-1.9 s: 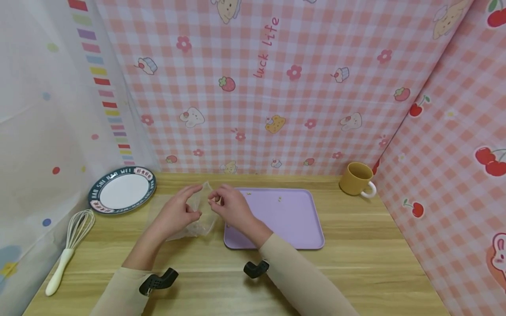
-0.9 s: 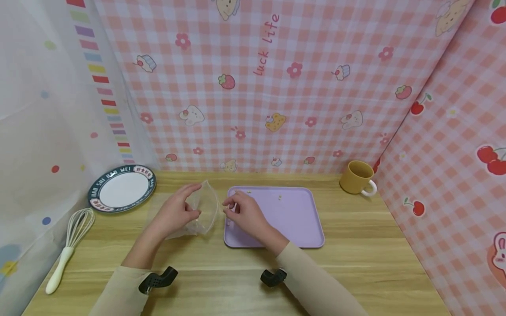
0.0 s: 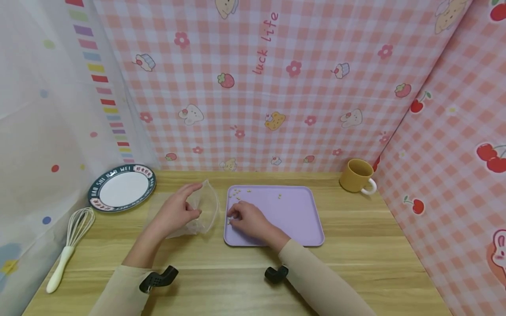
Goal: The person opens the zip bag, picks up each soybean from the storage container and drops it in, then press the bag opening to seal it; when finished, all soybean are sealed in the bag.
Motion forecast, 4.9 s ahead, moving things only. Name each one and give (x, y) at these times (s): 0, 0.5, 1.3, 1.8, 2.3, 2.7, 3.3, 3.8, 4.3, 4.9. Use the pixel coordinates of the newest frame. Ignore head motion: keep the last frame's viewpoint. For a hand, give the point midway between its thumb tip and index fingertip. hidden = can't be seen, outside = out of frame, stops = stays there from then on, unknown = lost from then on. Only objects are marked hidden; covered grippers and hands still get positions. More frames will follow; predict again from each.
small yellow soybean: (230, 219) (229, 219) (217, 205) (205, 197) hidden hidden hidden hidden hidden hidden
right hand: (230, 216) (230, 217) (219, 203) (208, 196) (207, 194) (211, 196) (228, 216) (229, 223) stops

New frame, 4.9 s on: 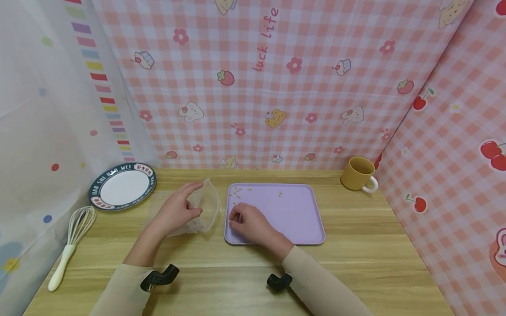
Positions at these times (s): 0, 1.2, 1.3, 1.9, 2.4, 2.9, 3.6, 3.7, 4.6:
small yellow soybean: (230, 220) (207, 198) (207, 198) hidden hidden hidden hidden hidden hidden
small yellow soybean: (280, 196) (280, 196) (280, 196) (280, 196) (280, 196) (280, 196) (280, 196) (280, 196) (269, 195)
right hand: (231, 219) (209, 197) (209, 197) (212, 197) (244, 195) (274, 195) (278, 195) (278, 195) (268, 195)

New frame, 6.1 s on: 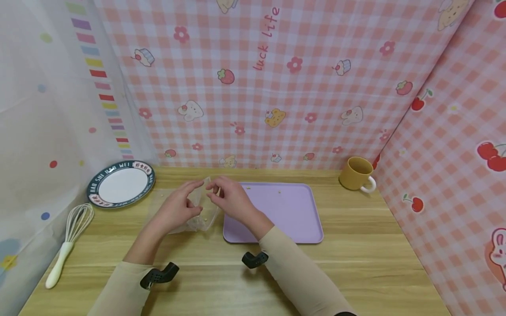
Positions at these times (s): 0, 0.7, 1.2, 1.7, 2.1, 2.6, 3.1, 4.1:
small yellow soybean: (280, 192) (280, 192) (280, 192) (280, 192) (280, 192) (280, 192) (269, 192) (215, 196)
right hand: (208, 190) (235, 190) (267, 190) (280, 189) (277, 191) (278, 192) (268, 190) (216, 194)

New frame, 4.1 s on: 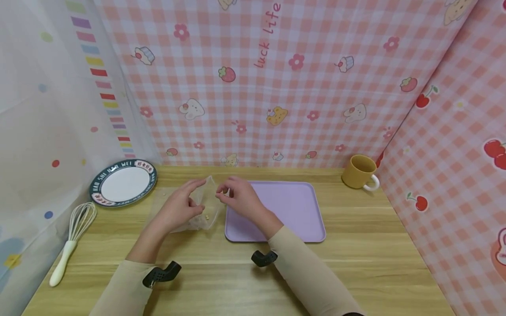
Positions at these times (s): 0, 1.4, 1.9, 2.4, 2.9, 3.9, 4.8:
small yellow soybean: (241, 190) (241, 190) (241, 190) (241, 190) (239, 193) (237, 191) (211, 195)
right hand: (218, 193) (232, 185) (245, 189) (239, 192) (240, 193) (238, 190) (213, 193)

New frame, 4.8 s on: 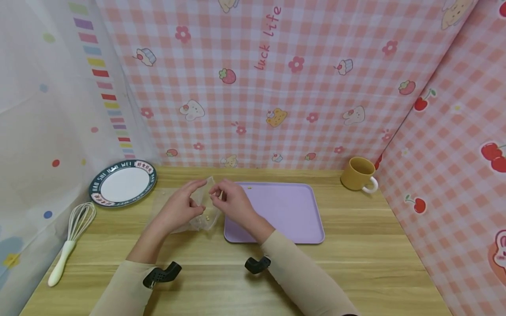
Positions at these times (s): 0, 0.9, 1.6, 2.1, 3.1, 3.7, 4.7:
small yellow soybean: (251, 188) (251, 188) (251, 188) (251, 188) (250, 188) (249, 189) (217, 198)
right hand: (212, 194) (217, 192) (251, 183) (250, 187) (250, 188) (249, 189) (219, 197)

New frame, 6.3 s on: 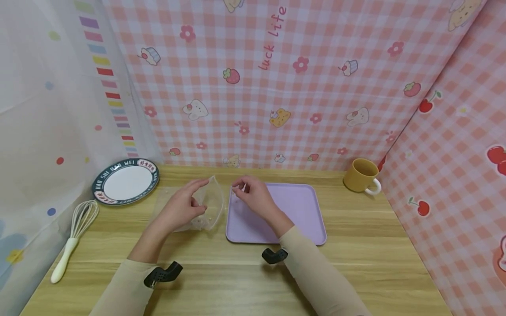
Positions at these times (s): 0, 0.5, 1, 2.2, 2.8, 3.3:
small yellow soybean: (251, 188) (251, 188) (251, 188) (251, 189) (236, 193) (220, 200)
right hand: (233, 187) (251, 183) (250, 187) (249, 189) (237, 191) (222, 198)

